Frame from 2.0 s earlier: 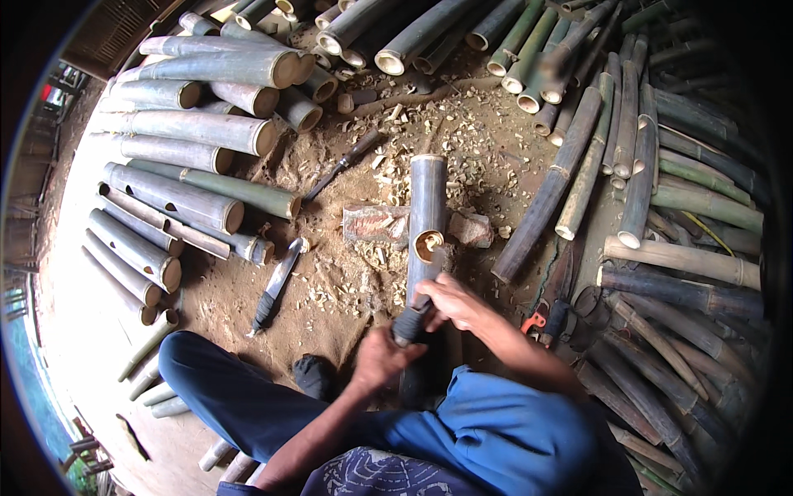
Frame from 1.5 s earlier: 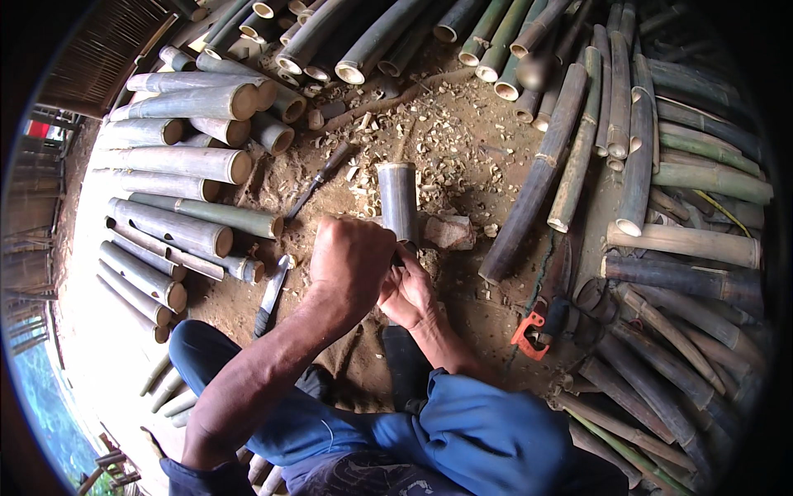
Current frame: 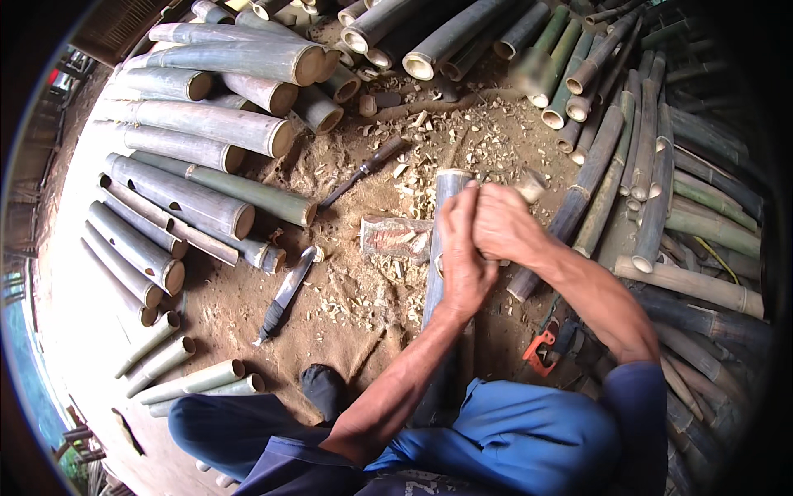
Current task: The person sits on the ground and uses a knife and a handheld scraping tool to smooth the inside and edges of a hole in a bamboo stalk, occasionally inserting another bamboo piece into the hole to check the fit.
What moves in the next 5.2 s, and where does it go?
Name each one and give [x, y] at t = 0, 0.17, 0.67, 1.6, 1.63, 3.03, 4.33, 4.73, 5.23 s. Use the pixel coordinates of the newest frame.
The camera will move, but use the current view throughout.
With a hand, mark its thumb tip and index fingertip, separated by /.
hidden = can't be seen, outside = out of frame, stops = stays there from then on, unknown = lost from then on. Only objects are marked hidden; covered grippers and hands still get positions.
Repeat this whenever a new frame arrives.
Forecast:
curved carving knife with wrapped handle: [496, 217] [497, 226] [499, 251] [502, 222] [501, 220] [493, 305] [493, 318] [500, 307] [441, 332]
left hand: [491, 248]/[490, 185] [493, 253]/[493, 188] [504, 259]/[524, 197] [489, 242]/[475, 179] [485, 242]/[468, 180] [502, 324]/[533, 265] [492, 327]/[516, 286] [505, 319]/[517, 271] [417, 379]/[407, 323]
right hand: [480, 231]/[481, 226] [482, 232]/[479, 228] [500, 247]/[499, 226] [478, 237]/[482, 230] [473, 236]/[480, 233] [486, 324]/[477, 294] [465, 299]/[463, 283] [472, 289]/[471, 278] [454, 307]/[436, 314]

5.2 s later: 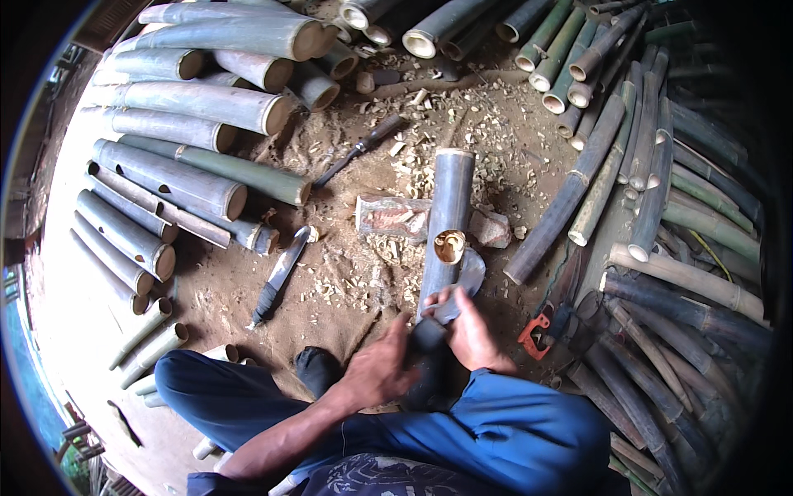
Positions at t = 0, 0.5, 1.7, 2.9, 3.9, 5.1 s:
curved carving knife with wrapped handle: [441, 316] [379, 248] [442, 247] [504, 223] [461, 305] [434, 317]
left hand: [416, 364]/[406, 306] [346, 276]/[356, 254] [422, 264]/[415, 257] [500, 243]/[491, 180] [465, 314]/[501, 283] [434, 352]/[408, 332]
right hand: [455, 290]/[436, 297] [419, 250]/[403, 254] [446, 244]/[433, 242] [473, 228]/[474, 223] [450, 256]/[442, 268] [445, 274]/[434, 290]

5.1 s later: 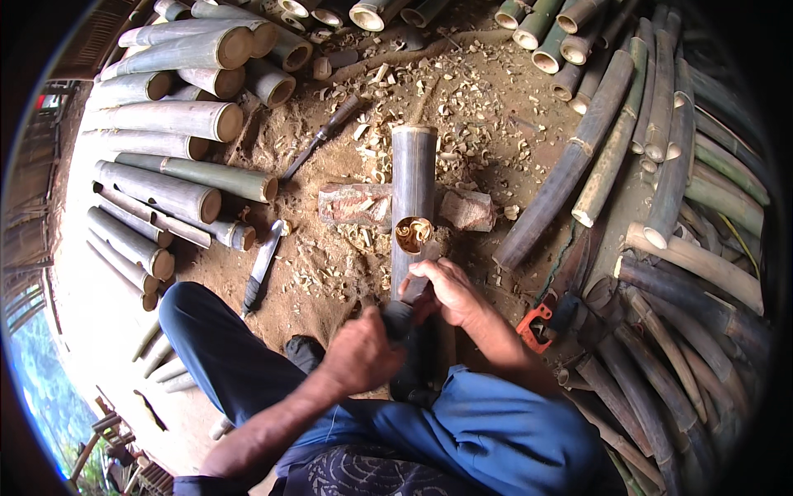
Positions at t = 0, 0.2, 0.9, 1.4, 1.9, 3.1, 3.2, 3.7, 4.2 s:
curved carving knife with wrapped handle: [403, 310] [436, 302] [366, 264] [402, 285] [486, 237] [431, 308] [431, 300] [523, 305] [507, 307]
left hand: [401, 348]/[375, 325] [457, 343]/[418, 328] [340, 272]/[326, 263] [382, 321]/[377, 303] [488, 250]/[536, 202] [421, 316]/[480, 286] [425, 309]/[477, 281] [442, 352]/[470, 330] [326, 133]/[318, 109]
right hand: [414, 264]/[405, 281] [428, 256]/[423, 276] [389, 229]/[377, 236] [409, 265]/[389, 263] [493, 223]/[500, 208] [450, 263]/[468, 250] [459, 261]/[484, 257] [499, 301]/[511, 295] [473, 321]/[492, 309]

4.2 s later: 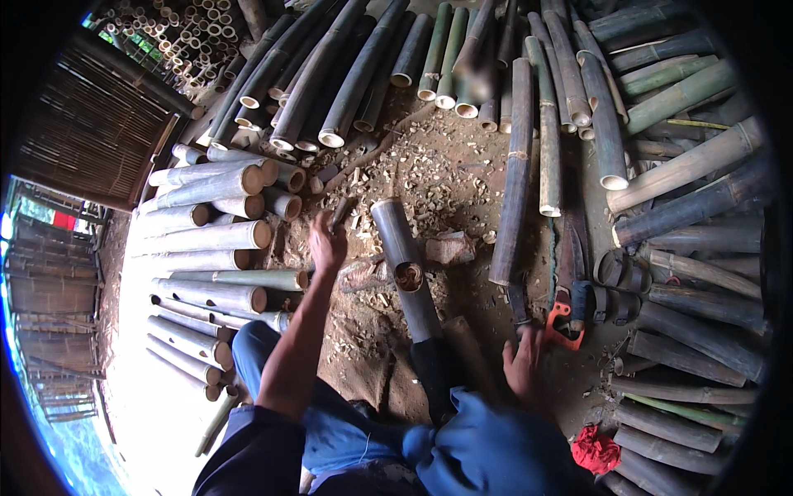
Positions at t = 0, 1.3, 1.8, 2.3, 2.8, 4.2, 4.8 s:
long chisel with wooden handle: [335, 221] [462, 288] [452, 268] [446, 283] [462, 234] [374, 265] [367, 267]
thick pale bamboo mallet: [470, 350] [546, 320] [510, 263] [486, 267] [570, 258] [498, 247] [336, 217]
left hand: [338, 228]/[327, 212] [497, 299]/[495, 284] [485, 274]/[480, 258] [471, 292]/[472, 272] [495, 245]/[484, 249] [376, 248]/[379, 250] [354, 249]/[362, 259]
right hand: [504, 346]/[517, 329] [525, 372]/[538, 347] [509, 337]/[549, 286] [489, 339]/[528, 281] [553, 314]/[581, 273] [515, 323]/[548, 250] [428, 279]/[399, 193]

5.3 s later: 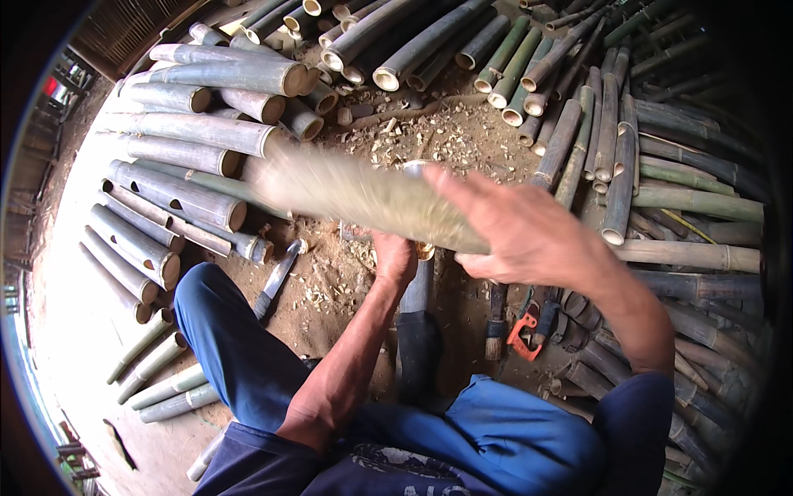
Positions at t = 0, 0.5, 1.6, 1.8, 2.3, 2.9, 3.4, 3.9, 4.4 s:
long chisel with wooden handle: hidden hidden [395, 248] [402, 243] hidden hidden [341, 250] [357, 272] [349, 265]
thick pale bamboo mallet: [390, 205] [421, 215] [398, 208] [410, 208] [437, 207] [452, 201] [481, 311] [468, 321] [468, 321]
long dark bamboo pole: [549, 167] [549, 167] [549, 167] [549, 167] [549, 167] [549, 167] [549, 167] [566, 186] [548, 178]
left hand: [408, 204]/[406, 194] [424, 208]/[423, 202] [416, 226]/[415, 220] [430, 224]/[423, 212] [452, 244]/[449, 224] [472, 234]/[464, 216] [345, 230]/[341, 239] [348, 249]/[337, 240] [484, 218]/[462, 193]
right hand: [472, 247]/[432, 165] [486, 258]/[454, 178] [481, 265]/[448, 178] [496, 255]/[450, 169] [497, 276]/[472, 182] [502, 280]/[506, 192] [456, 358]/[486, 333] [494, 248]/[524, 246] [478, 256]/[501, 246]

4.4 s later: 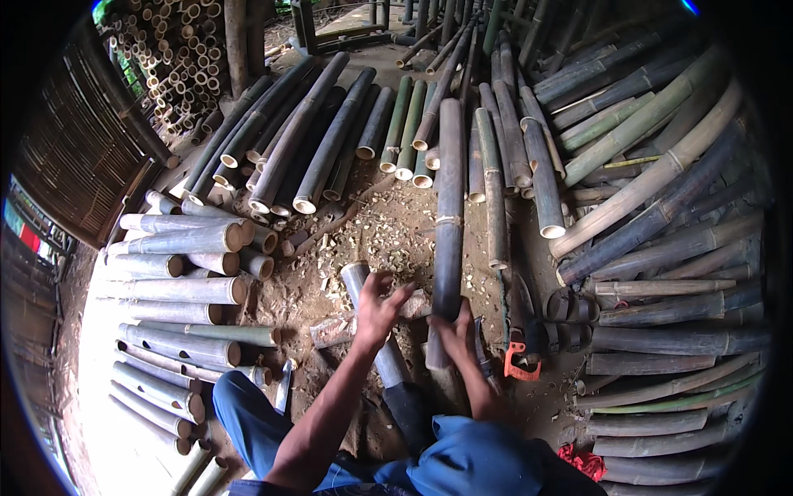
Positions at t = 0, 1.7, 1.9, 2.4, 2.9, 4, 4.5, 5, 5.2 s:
long dark bamboo pole: [449, 229] [427, 309] [370, 346] [406, 321] [264, 344] [379, 308] [310, 384] [301, 334] [296, 331]
left hand: [414, 289]/[397, 273] [409, 342]/[419, 280] [405, 340]/[415, 280] [424, 340]/[417, 277] [338, 357]/[336, 323] [374, 332]/[373, 291] [409, 349]/[404, 282] [445, 339]/[423, 294] [426, 338]/[406, 291]

